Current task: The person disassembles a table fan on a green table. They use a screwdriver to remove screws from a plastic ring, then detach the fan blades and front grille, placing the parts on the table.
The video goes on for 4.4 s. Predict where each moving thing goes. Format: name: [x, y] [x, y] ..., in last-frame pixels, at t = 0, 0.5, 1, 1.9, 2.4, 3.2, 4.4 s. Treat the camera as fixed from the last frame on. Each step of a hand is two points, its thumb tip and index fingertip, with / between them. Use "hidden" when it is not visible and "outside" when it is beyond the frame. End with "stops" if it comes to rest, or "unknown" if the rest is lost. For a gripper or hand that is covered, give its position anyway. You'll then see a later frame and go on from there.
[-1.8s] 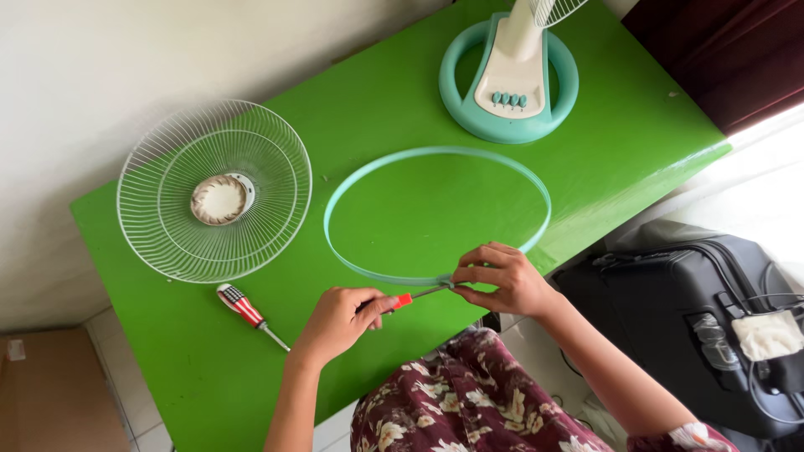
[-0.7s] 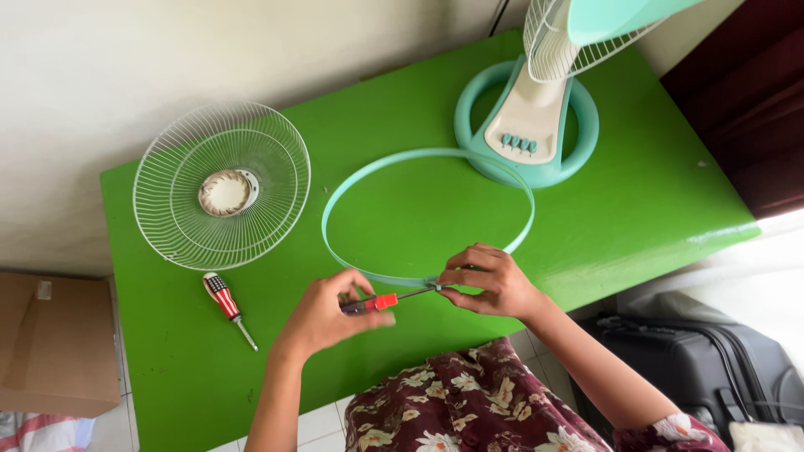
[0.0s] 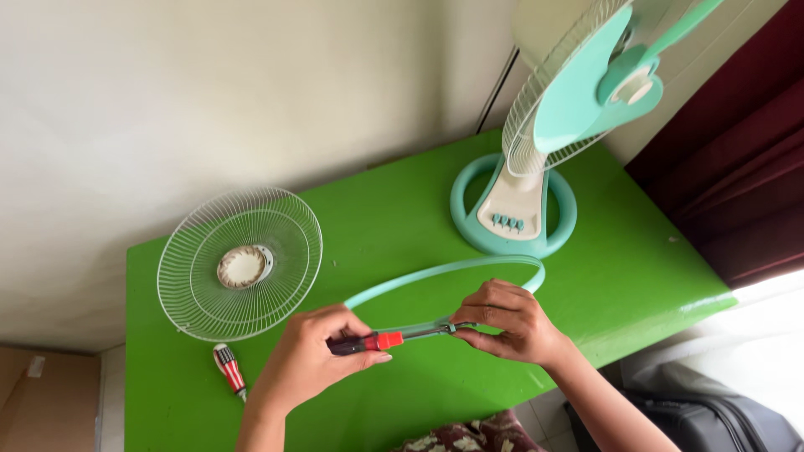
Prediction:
teal plastic ring: [440, 296] [443, 299] [451, 299] [451, 325] [415, 329] [371, 350] [400, 315]
screwdriver with dark handle and orange-red collar: [388, 340] [399, 341] [400, 340] [423, 363] [380, 373] [364, 396] [410, 362]
thin dark screw: [462, 326] [476, 322] [478, 325] [514, 357] [478, 373] [452, 398] [477, 339]
left hand: [385, 356]/[364, 337] [400, 358]/[374, 343] [399, 358]/[380, 336] [412, 381]/[383, 357] [372, 391]/[348, 366] [347, 412]/[319, 398] [417, 379]/[383, 370]
right hand: [457, 334]/[457, 316] [471, 332]/[472, 313] [472, 335]/[472, 314] [502, 366]/[505, 345] [464, 381]/[469, 360] [437, 405]/[444, 387] [471, 351]/[468, 334]

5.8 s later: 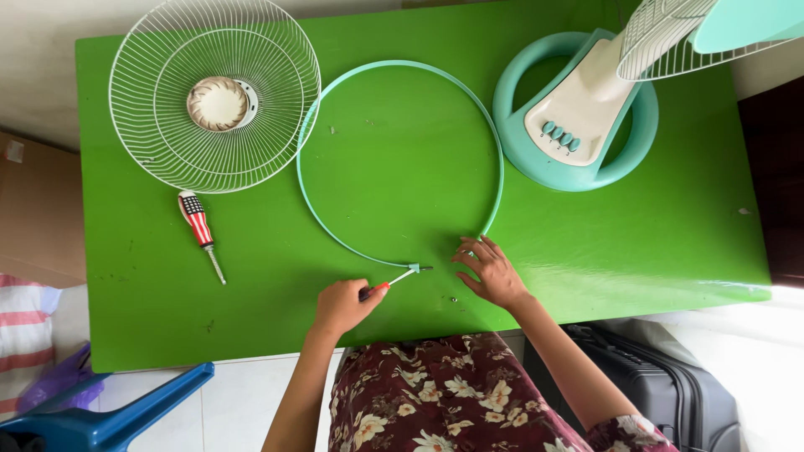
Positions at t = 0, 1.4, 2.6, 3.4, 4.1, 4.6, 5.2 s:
screwdriver with dark handle and orange-red collar: [382, 288] [220, 282] stops
small metal nut: [454, 299] [454, 299] [454, 299] [461, 292] [203, 395] [58, 402] [56, 271]
left hand: [385, 291]/[363, 304] [239, 302]/[227, 277] [465, 299]/[468, 285] [457, 295]/[452, 291] [226, 380]/[225, 367] [97, 384]/[116, 374] [98, 269]/[115, 268]
right hand: [458, 273]/[456, 258] [237, 311]/[235, 286] [487, 300]/[489, 292] [464, 295]/[463, 289] [236, 384]/[227, 376] [95, 393]/[89, 384] [86, 277]/[83, 265]

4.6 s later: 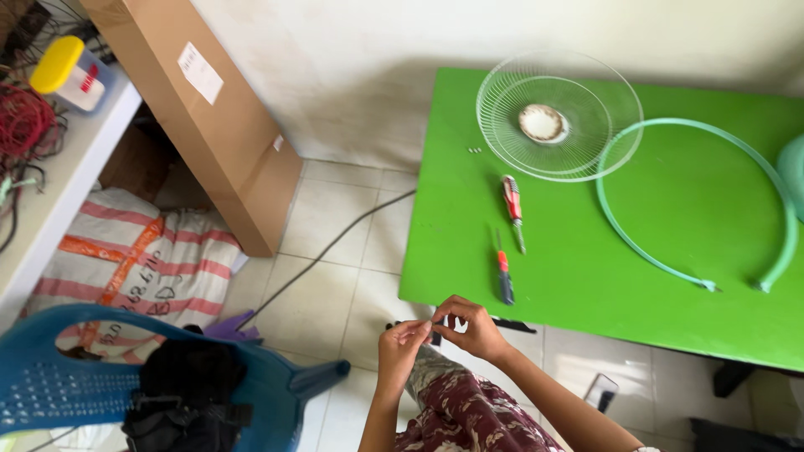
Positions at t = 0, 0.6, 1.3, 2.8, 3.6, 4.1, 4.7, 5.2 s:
small metal nut: [431, 323] [424, 238] [435, 192] [470, 172] stops
left hand: [427, 325]/[429, 324] [422, 241]/[425, 245] [427, 198]/[439, 200] [420, 195]/[433, 203] [391, 330]/[405, 337] [445, 425]/[458, 432] outside outside
right hand: [436, 329]/[435, 320] [429, 242]/[428, 233] [433, 188]/[440, 187] [422, 200]/[430, 198] [386, 348]/[394, 349] outside/[429, 451] outside outside

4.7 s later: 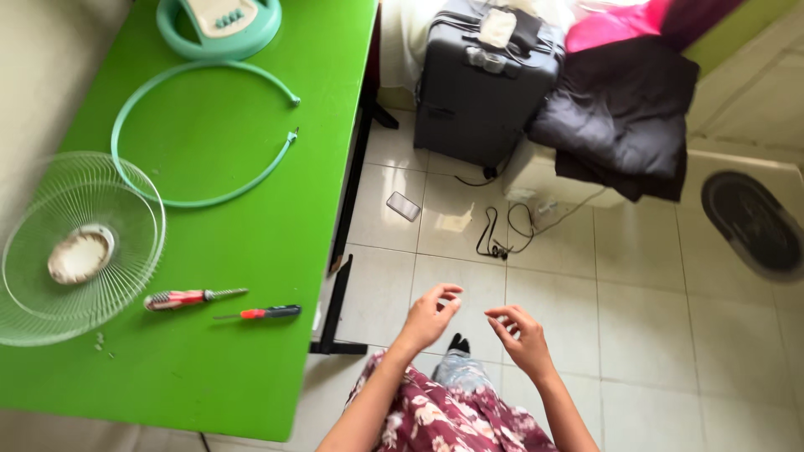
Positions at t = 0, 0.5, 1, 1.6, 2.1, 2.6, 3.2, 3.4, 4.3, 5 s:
teal plastic ring: [205, 133] [205, 133] [205, 133] [205, 133] [216, 133] [202, 108] [198, 89] [200, 94] [236, 138] [233, 117]
thin dark screw: [297, 131] [297, 131] [297, 131] [297, 131] [296, 124] [269, 77] [257, 38] [259, 42] [284, 110] [327, 278]
left hand: [459, 302]/[459, 290] [439, 229]/[433, 220] [342, 164]/[338, 160] [300, 150]/[282, 142] [292, 137]/[288, 141] [268, 96]/[266, 101] [266, 39]/[253, 37] [262, 43]/[252, 43] [277, 112]/[273, 114] [312, 279]/[306, 282]
right hand: [491, 320]/[488, 314] [478, 221]/[471, 216] [385, 138]/[379, 133] [317, 119]/[307, 118] [298, 119]/[296, 120] [268, 65]/[262, 64] [262, 38]/[258, 33] [265, 42]/[245, 34] [318, 136]/[294, 130] [338, 271]/[328, 275]

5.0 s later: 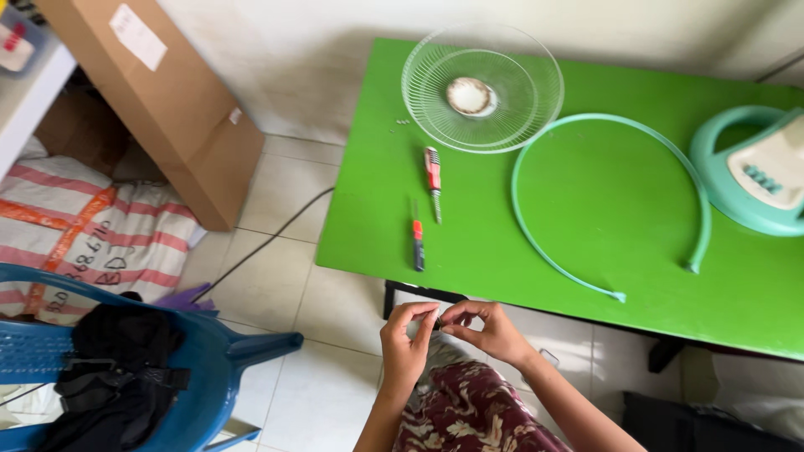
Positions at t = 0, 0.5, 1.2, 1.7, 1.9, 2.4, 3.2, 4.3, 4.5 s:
thin dark screw: [438, 323] [355, 271] [342, 216] [363, 193] [381, 184] [397, 161] [409, 156] stops
left hand: [436, 311]/[433, 304] [340, 264]/[339, 259] [328, 205]/[331, 201] [351, 176]/[359, 175] [366, 169]/[379, 163] [383, 151]/[398, 149] [366, 148]/[382, 153] [319, 323]/[337, 332] [336, 354]/[354, 362]
right hand: [447, 331]/[443, 321] [363, 276]/[363, 271] [342, 220]/[346, 217] [363, 198]/[368, 197] [380, 189]/[385, 189] [396, 163]/[401, 164] [372, 168]/[385, 167] [302, 347]/[313, 351] [313, 382]/[323, 385]

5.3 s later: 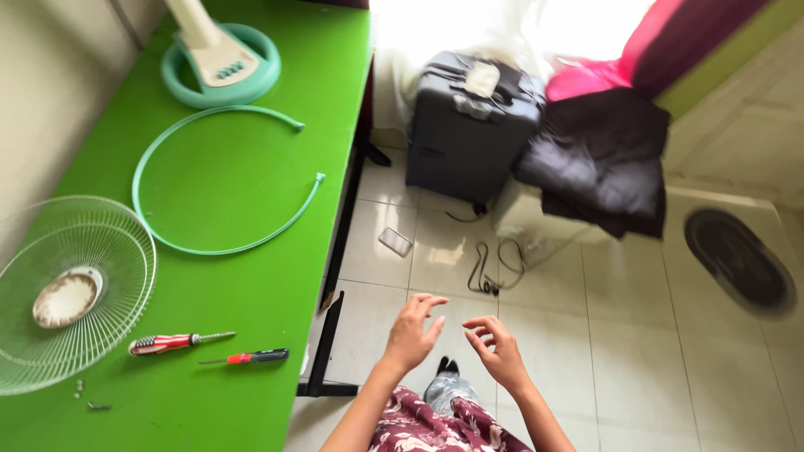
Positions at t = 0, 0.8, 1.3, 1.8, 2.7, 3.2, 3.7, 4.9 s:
teal plastic ring: [227, 180] [227, 180] [227, 180] [232, 190] [154, 188] [98, 269] [104, 272] [95, 269]
left hand: [442, 321]/[444, 301] [349, 208]/[342, 200] [284, 207]/[273, 207] [275, 255]/[275, 274] [223, 248]/[217, 264] [164, 321]/[165, 336] [170, 329]/[169, 345] [256, 234]/[237, 251]
right hand: [467, 335]/[466, 327] [390, 186]/[385, 183] [319, 136]/[317, 134] [283, 141]/[278, 128] [264, 157]/[261, 154] [200, 216]/[195, 207] [199, 232]/[202, 218] [288, 180]/[278, 173]

